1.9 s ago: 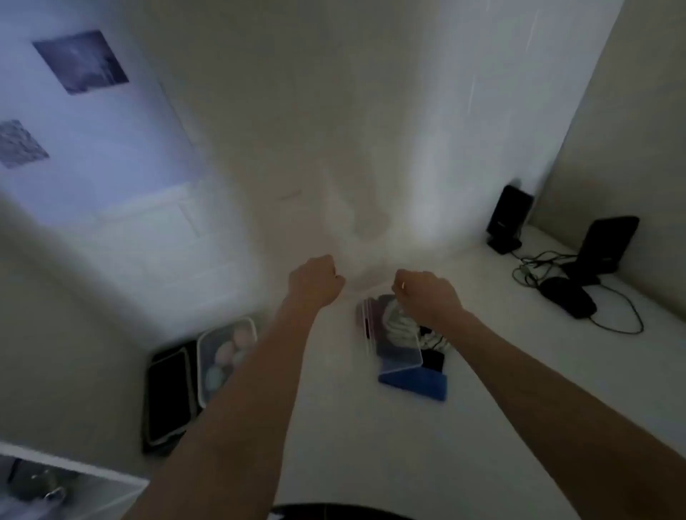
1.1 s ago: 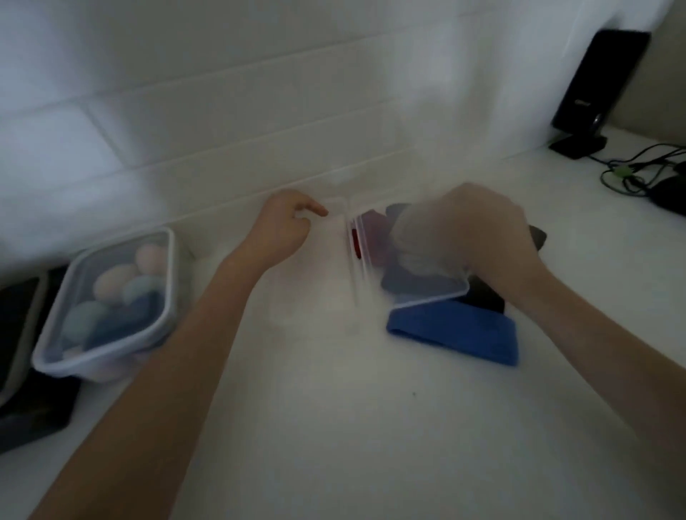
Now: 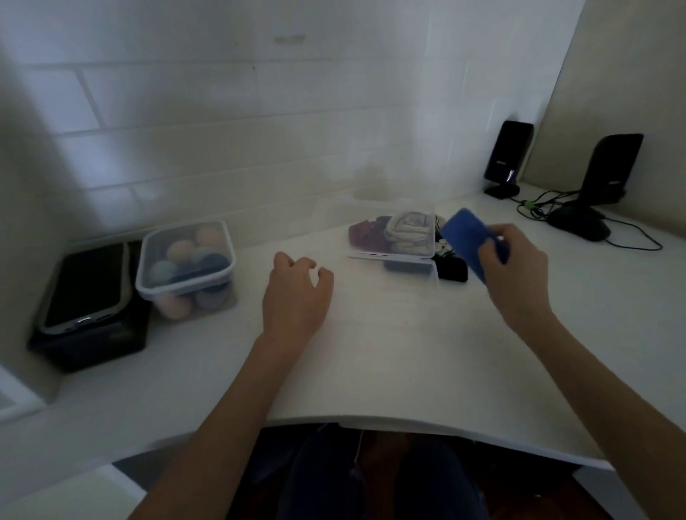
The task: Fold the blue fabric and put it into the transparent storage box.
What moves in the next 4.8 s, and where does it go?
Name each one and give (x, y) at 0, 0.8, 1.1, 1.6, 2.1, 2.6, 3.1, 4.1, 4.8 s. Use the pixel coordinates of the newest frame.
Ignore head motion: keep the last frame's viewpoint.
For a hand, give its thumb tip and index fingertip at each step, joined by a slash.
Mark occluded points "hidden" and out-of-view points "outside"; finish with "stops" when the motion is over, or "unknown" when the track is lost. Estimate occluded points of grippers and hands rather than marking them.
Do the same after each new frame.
transparent storage box with hinged lid: (375, 284) (386, 271) stops
blue fabric band: (474, 243) (377, 232) (367, 225) (367, 230) (368, 246) (369, 243) (374, 251) (372, 238) (361, 315)
left hand: (320, 264)/(311, 261) (363, 233)/(364, 230) (356, 220)/(355, 219) (357, 228)/(357, 223) (355, 234)/(366, 218) (351, 226)/(364, 213) (380, 265)/(367, 205) (376, 255)/(361, 248) (350, 251)/(343, 267)
right hand: (488, 241)/(481, 236) (382, 214)/(367, 224) (371, 232)/(364, 222) (376, 229)/(370, 215) (382, 235)/(365, 211) (383, 242)/(371, 223) (367, 235)/(368, 220) (378, 232)/(367, 209) (358, 298)/(372, 288)

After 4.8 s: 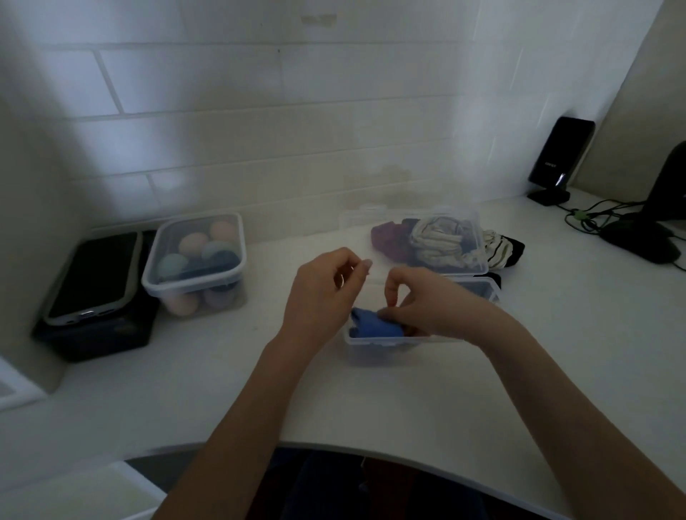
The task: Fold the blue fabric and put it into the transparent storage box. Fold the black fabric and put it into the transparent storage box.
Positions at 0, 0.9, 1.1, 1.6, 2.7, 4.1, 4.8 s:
blue fabric band: (374, 330) (364, 334) (364, 336) (364, 337) (342, 320) stops
black fabric band: (477, 285) (477, 285) (477, 285) (477, 285) (453, 281) (380, 238) (402, 251)
left hand: (368, 259)/(359, 276) (370, 265)/(360, 279) (370, 266)/(360, 279) (369, 269)/(362, 277) (318, 279)/(328, 268) (383, 246)/(371, 231) (400, 259)/(393, 244)
right hand: (373, 311)/(389, 303) (367, 332)/(362, 312) (367, 326)/(359, 313) (374, 323)/(367, 301) (476, 287)/(471, 278) (392, 242)/(398, 241) (407, 240)/(405, 222)

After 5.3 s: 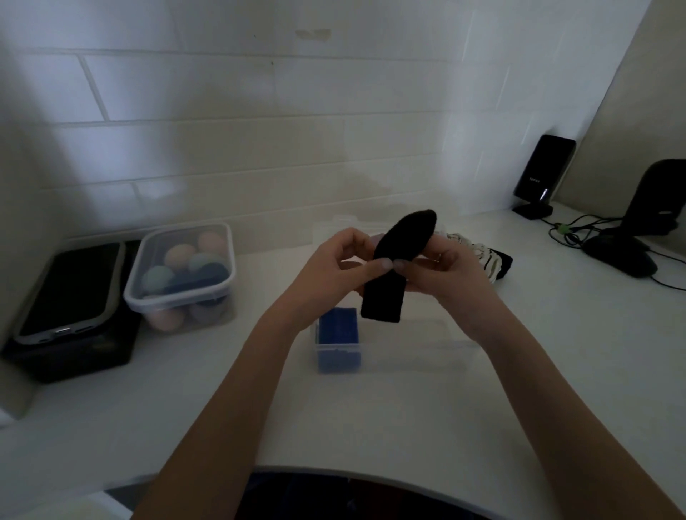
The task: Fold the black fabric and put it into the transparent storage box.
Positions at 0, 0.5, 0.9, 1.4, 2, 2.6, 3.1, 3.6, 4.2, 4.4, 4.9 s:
black fabric band: (392, 265) (381, 281) (372, 263) (408, 277) (398, 266) (375, 277) (386, 269) (388, 285) (386, 291) (386, 291) (382, 335)
left hand: (389, 261)/(378, 258) (373, 258)/(385, 254) (369, 251)/(388, 258) (402, 280)/(407, 276) (390, 272)/(397, 267) (372, 257)/(378, 263) (389, 273)/(389, 246) (384, 289)/(396, 249) (377, 271)/(384, 248) (374, 280)/(377, 259) (355, 275)/(361, 272)
right hand: (395, 266)/(388, 244) (400, 282)/(396, 284) (393, 266)/(396, 233) (392, 261)/(400, 255) (397, 262)/(393, 224) (390, 272)/(376, 243) (415, 267)/(384, 258) (400, 250)/(377, 262) (390, 284)/(394, 268) (381, 279)/(390, 276) (377, 320)/(393, 313)

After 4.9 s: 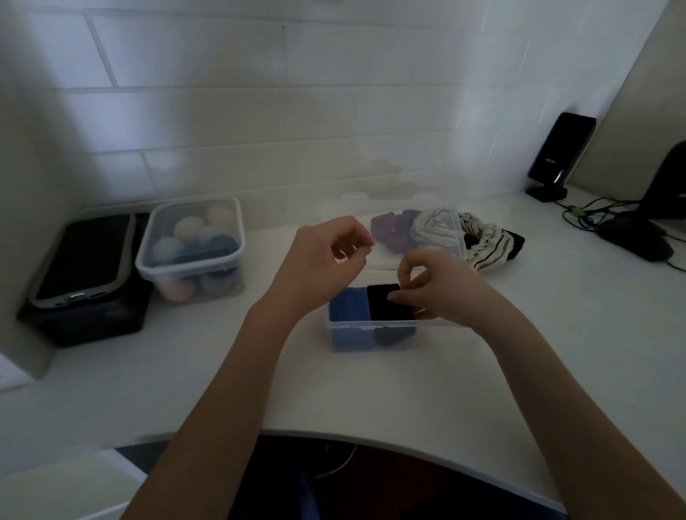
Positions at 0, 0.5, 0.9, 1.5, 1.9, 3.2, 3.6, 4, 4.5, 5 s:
black fabric band: (391, 310) (380, 318) stops
black fabric band: (517, 244) (517, 244) (517, 244) (517, 244) (498, 243) (414, 154) (419, 143) (378, 165) (397, 171) (402, 188)
left hand: (365, 249)/(371, 246) (356, 312)/(372, 301) (362, 302)/(368, 295) (335, 264)/(366, 269) (353, 253)/(380, 261) (406, 180)/(416, 167) (384, 153)/(382, 180) (374, 166)/(393, 172) (393, 192)/(413, 176) (402, 206)/(422, 192)
right hand: (386, 295)/(403, 288) (384, 320)/(373, 298) (377, 315)/(360, 299) (537, 211)/(517, 187) (483, 252)/(483, 243) (405, 161)/(408, 159) (398, 167)/(398, 145) (375, 200)/(373, 181) (396, 160)/(401, 163) (396, 171)/(394, 153)

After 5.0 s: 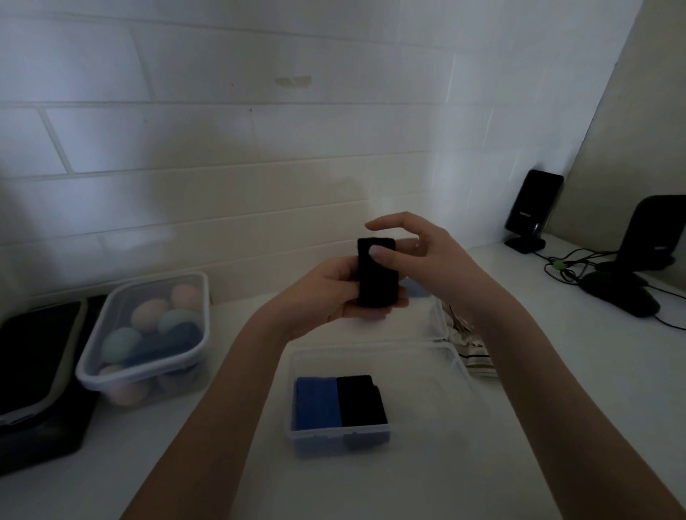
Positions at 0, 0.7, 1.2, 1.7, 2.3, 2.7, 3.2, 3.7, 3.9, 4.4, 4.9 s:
black fabric band: (377, 272) (372, 261) (379, 273) (417, 391) (396, 405) (393, 405) (396, 403) (406, 403) stops
black fabric band: (416, 288) (416, 288) (416, 288) (416, 288) (416, 288) (416, 288) (416, 288) (416, 288) (416, 288) (415, 246) (416, 273)
left hand: (379, 284)/(400, 269) (369, 243)/(386, 258) (363, 227)/(382, 261) (395, 349)/(379, 382) (363, 370)/(387, 373) (363, 375)/(384, 382) (346, 340)/(378, 344) (335, 310)/(364, 320) (346, 320)/(370, 334) (346, 320)/(372, 332) (385, 269)/(390, 246)
right hand: (370, 251)/(368, 232) (380, 223)/(383, 248) (389, 221)/(370, 249) (397, 348)/(425, 340) (403, 386)/(394, 374) (402, 405)/(384, 378) (398, 402)/(384, 372) (459, 237)/(445, 230) (422, 273)/(421, 256) (423, 252)/(424, 258) (420, 228)/(404, 210)

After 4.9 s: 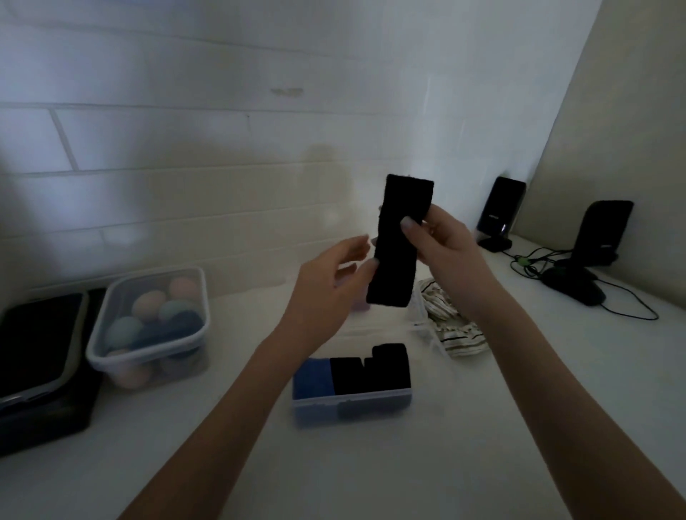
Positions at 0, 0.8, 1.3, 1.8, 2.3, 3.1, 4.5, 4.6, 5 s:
black fabric band: (400, 240) (397, 276) (376, 303) (379, 300) (378, 295) (424, 297) (421, 372) stops
left hand: (371, 259)/(376, 239) (383, 287)/(399, 282) (376, 278)/(397, 280) (367, 276)/(393, 278) (394, 314)/(392, 271) (395, 306)/(397, 277) (388, 368)/(405, 368) (395, 375)/(408, 362) (393, 375)/(407, 365)
right hand: (401, 223)/(387, 207) (385, 277)/(387, 262) (390, 295)/(373, 260) (391, 297)/(373, 282) (397, 278)/(383, 268) (431, 269)/(437, 267) (414, 367)/(403, 349) (421, 368)/(401, 354) (415, 375)/(402, 351)

